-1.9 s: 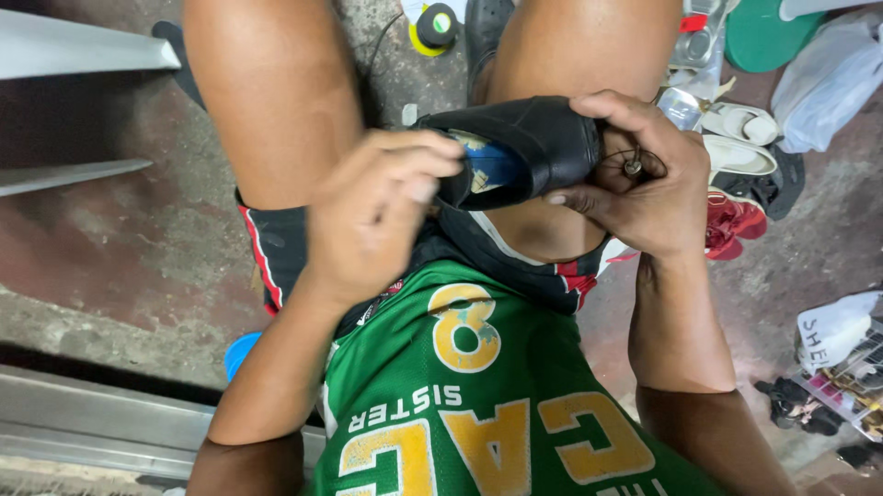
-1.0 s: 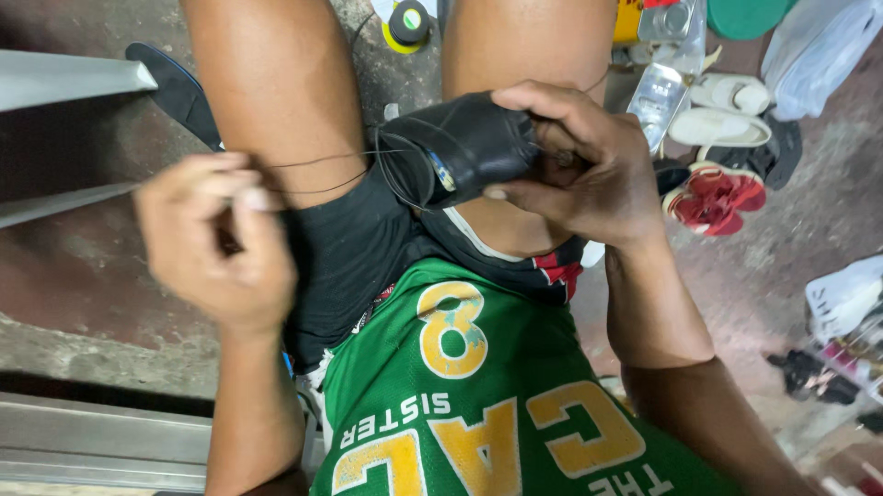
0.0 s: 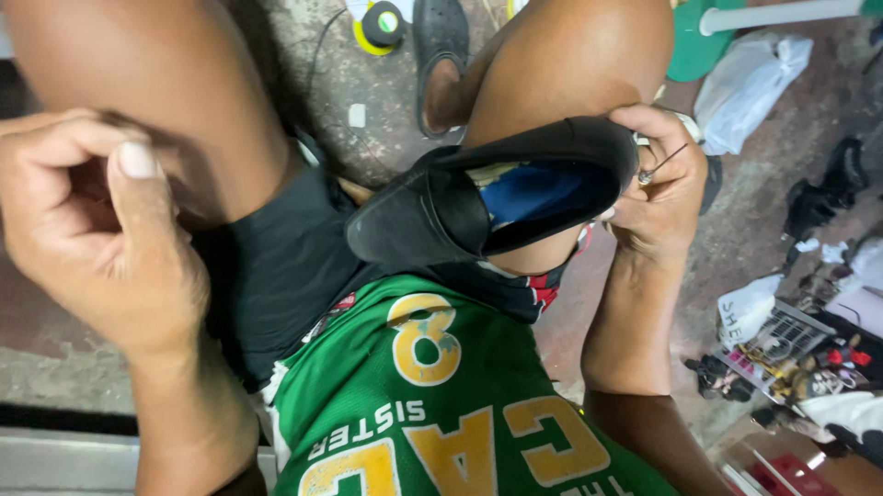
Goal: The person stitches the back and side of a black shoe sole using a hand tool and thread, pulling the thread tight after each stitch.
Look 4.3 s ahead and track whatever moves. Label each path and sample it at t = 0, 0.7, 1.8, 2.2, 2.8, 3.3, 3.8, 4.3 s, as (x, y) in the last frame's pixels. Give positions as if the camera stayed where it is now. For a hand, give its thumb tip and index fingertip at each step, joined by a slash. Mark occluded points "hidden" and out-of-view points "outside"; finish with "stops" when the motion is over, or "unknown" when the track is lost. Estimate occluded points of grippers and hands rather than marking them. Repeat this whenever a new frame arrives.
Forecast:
black leather shoe: (497, 190) (523, 171) (431, 154) (439, 159) (432, 175) (427, 168) (435, 149) (437, 149)
wooden-handled stitching awl: (646, 176) (639, 171) (560, 176) (627, 177) (564, 182) (609, 174) (525, 182) (512, 182)
black thread: (283, 172) hidden (618, 105) (553, 173) (603, 107) (531, 176) (561, 139) (561, 139)
left hand: (153, 154)/(154, 169) (461, 199)/(472, 177) (439, 162)/(440, 151) (439, 176)/(456, 164) (452, 197)/(458, 186) (407, 195)/(429, 165) (430, 166)/(445, 135) (441, 169)/(451, 140)
right hand: (594, 201)/(622, 119) (573, 210)/(604, 107) (491, 213)/(541, 129) (587, 174)/(586, 190) (541, 175)/(538, 205) (648, 141)/(590, 160) (534, 191)/(526, 174) (535, 200)/(518, 173)

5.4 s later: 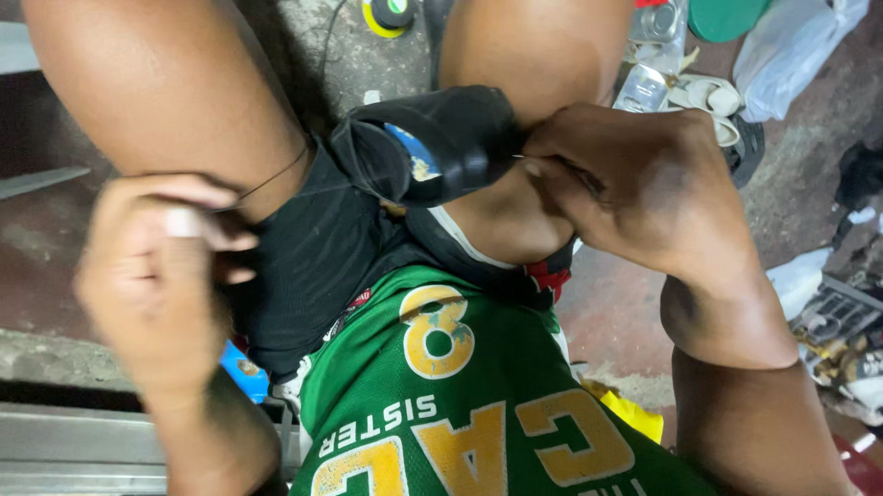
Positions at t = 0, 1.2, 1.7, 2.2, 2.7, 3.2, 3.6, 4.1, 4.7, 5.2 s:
black leather shoe: (428, 145) (430, 135) (421, 140) (415, 147) (400, 148) (413, 131) stops
wooden-handled stitching awl: (535, 157) (513, 160) (499, 162) (506, 166) (595, 153) (511, 177) (479, 225) (474, 201) (646, 141) (773, 97)
black thread: (276, 175) (595, 85) (571, 80) (554, 81) (490, 150) (478, 167) (458, 203) (417, 223) (485, 203) (493, 158)
left hand: (187, 198)/(222, 221) (398, 143)/(417, 151) (426, 171)/(418, 184) (415, 181)/(401, 204) (370, 175)/(385, 165) (474, 191)/(462, 181) (409, 186)/(401, 148) (473, 217)/(453, 112) (500, 266)/(433, 98) (496, 286)/(430, 114)
right hand: (533, 165)/(537, 152) (517, 171)/(526, 157) (509, 175)/(511, 164) (494, 181)/(544, 169) (522, 161)/(594, 153) (501, 204)/(551, 177) (477, 237)/(492, 213) (470, 219)/(475, 192) (678, 106)/(680, 88) (702, 104)/(707, 99)

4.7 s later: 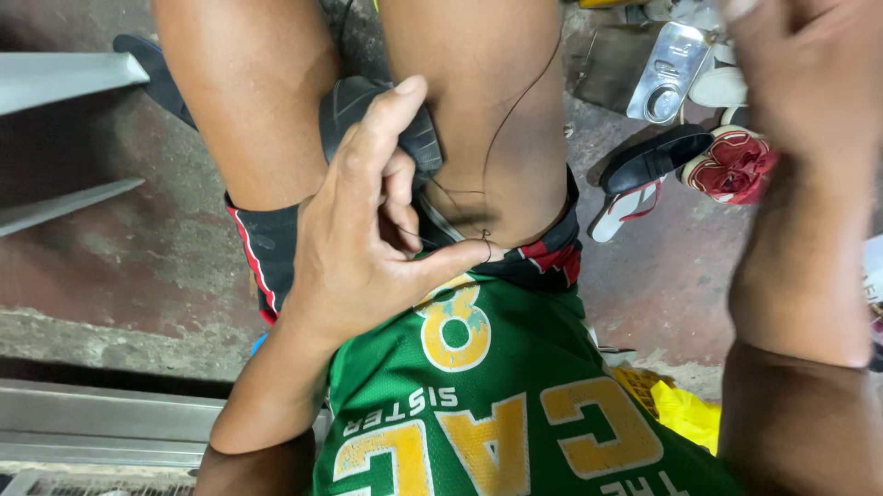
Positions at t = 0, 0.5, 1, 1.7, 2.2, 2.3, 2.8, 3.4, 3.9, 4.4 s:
black leather shoe: (375, 127) (375, 127) (375, 127) (375, 127) (375, 127) (375, 127) (375, 127) (453, 141) (442, 135) (434, 131)
wooden-handled stitching awl: (650, 118) (807, 57) (723, 54) (575, 47) (570, 110) (569, 123) (564, 183) (563, 140) (557, 144) (565, 129)
black thread: (484, 193) (494, 147) (501, 129) (470, 116) (507, 102) (492, 75) (488, 187) (586, 53) (292, 171) (242, 154)
left hand: (490, 255)/(403, 89) (486, 275)/(398, 105) (450, 244)/(349, 109) (497, 252)/(369, 93) (502, 265)/(379, 100) (501, 265)/(367, 95) (348, 190)/(317, 145) (449, 177)/(433, 169) (204, 161)/(196, 230) (393, 186)/(405, 166)
right hand: (686, 77)/(689, 57) (724, 72)/(730, 67) (610, 124)/(607, 102) (538, 30)/(567, 52) (815, 39)/(830, 20) (792, 52)/(804, 27) (550, 185)/(525, 127) (492, 187)/(501, 76) (494, 181)/(497, 85) (492, 180)/(496, 76)

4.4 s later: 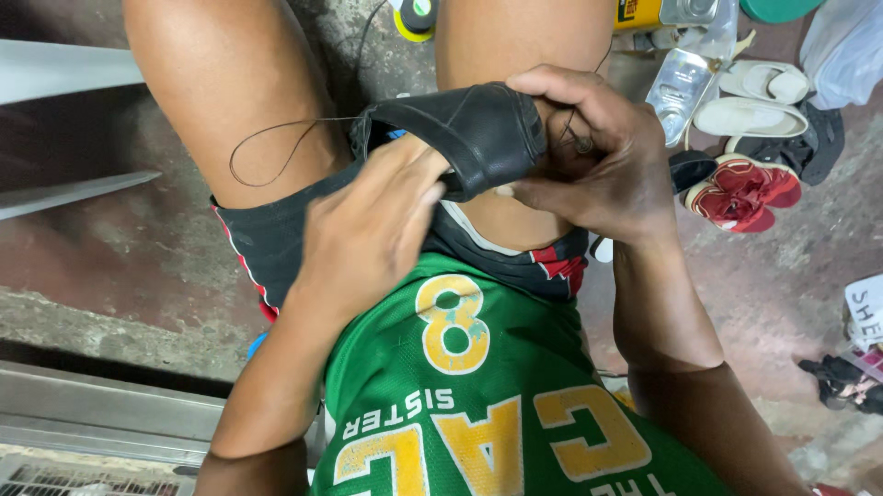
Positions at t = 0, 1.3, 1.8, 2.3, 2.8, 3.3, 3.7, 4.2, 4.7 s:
black leather shoe: (455, 138) (454, 144) (410, 144) (405, 138) (394, 128) (390, 147) (400, 138) (402, 140) (412, 146)
wooden-handled stitching awl: (581, 143) (573, 145) (557, 184) (542, 158) (425, 184) (480, 115) (538, 139) (468, 154) (457, 156)
black thread: (269, 149) hidden (551, 101) stops
left hand: (411, 188)/(424, 170) (440, 169)/(441, 151) (404, 157)/(414, 140) (397, 162)/(406, 135) (398, 177)/(417, 156) (383, 143)/(413, 127) (371, 128)/(392, 117) (382, 143)/(402, 134) (401, 158)/(417, 157)
right hand: (506, 188)/(517, 88) (498, 194)/(514, 81) (505, 224)/(504, 89) (505, 166)/(520, 156) (411, 183)/(442, 179) (466, 109)/(471, 141) (555, 129)/(534, 117) (507, 173)/(475, 143) (514, 191)/(492, 152)

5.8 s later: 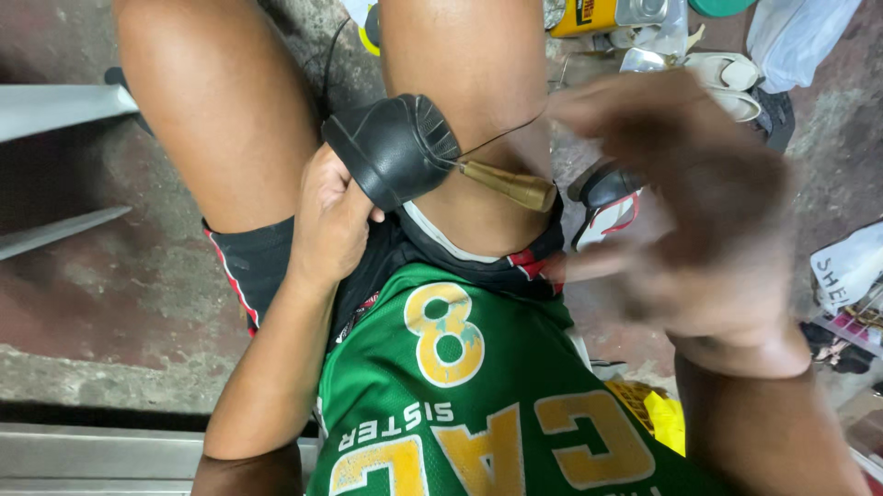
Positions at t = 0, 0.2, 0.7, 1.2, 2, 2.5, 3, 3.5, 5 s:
black leather shoe: (392, 149) (395, 145) (426, 142) (425, 143) (418, 147) (409, 148) (403, 146) (402, 147) (375, 134)
wooden-handled stitching awl: (502, 183) (513, 169) (538, 137) (532, 140) (488, 158) (484, 160) (469, 157) (478, 150) (528, 183)
black thread: (504, 134) (477, 142) (414, 161) (354, 179) (363, 183) hidden hidden hidden (463, 193)
left hand: (384, 156)/(398, 162) (384, 163)/(394, 171) (325, 215)/(337, 190) (377, 184)/(379, 173) (328, 156)/(345, 168) (384, 161)/(412, 166) (415, 177)/(413, 189) (410, 175)/(419, 179) (451, 217)/(441, 121)
right hand: (554, 222)/(571, 124) (465, 178)/(484, 163) (543, 135)/(554, 133) (539, 140)/(549, 134) (484, 151)/(507, 144) (489, 164)/(512, 158) (477, 167)/(502, 157) (484, 164)/(530, 149) (487, 216)/(494, 197)

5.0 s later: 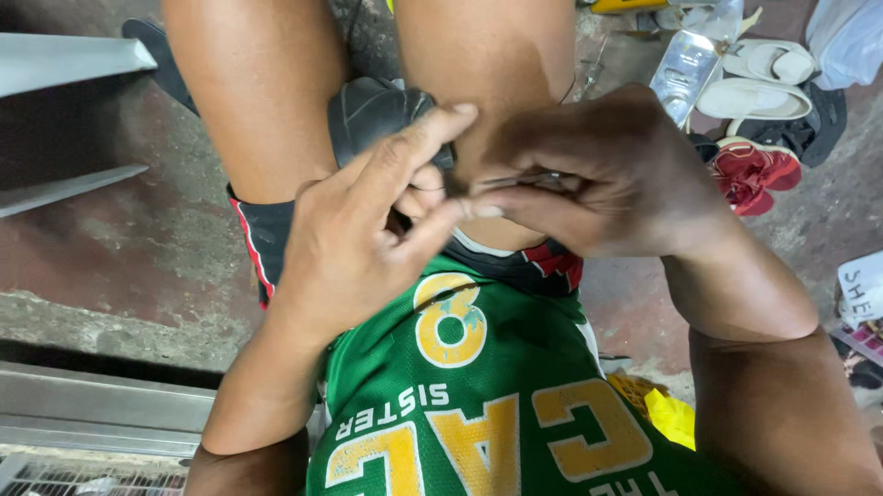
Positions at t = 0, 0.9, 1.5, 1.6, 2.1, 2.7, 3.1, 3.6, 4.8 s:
black leather shoe: (375, 121) (375, 121) (409, 130) (410, 127) (418, 135) (420, 125) (428, 127) (437, 129) (406, 128)
wooden-handled stitching awl: (538, 178) (486, 204) (500, 143) (498, 146) (562, 136) (521, 143) (536, 142) (566, 144) hidden
black thread: (462, 190) (463, 215) (549, 61) (554, 56) (237, 143) (569, 59) (380, 160) (371, 166) (570, 53)
left hand: (454, 211)/(444, 109) (482, 225)/(400, 90) (412, 151)/(409, 162) (401, 158)/(382, 181) (244, 171)/(233, 184) (414, 148)/(408, 161) (367, 145)/(349, 187) (321, 169)/(315, 204) (390, 145)/(395, 153)
right hand: (493, 211)/(500, 191) (521, 184)/(521, 155) (451, 183)/(441, 87) (449, 178)/(442, 84) (487, 167)/(493, 73) (464, 179)/(463, 83) (470, 174)/(468, 75) (490, 173)/(502, 74) (429, 186)/(445, 90)

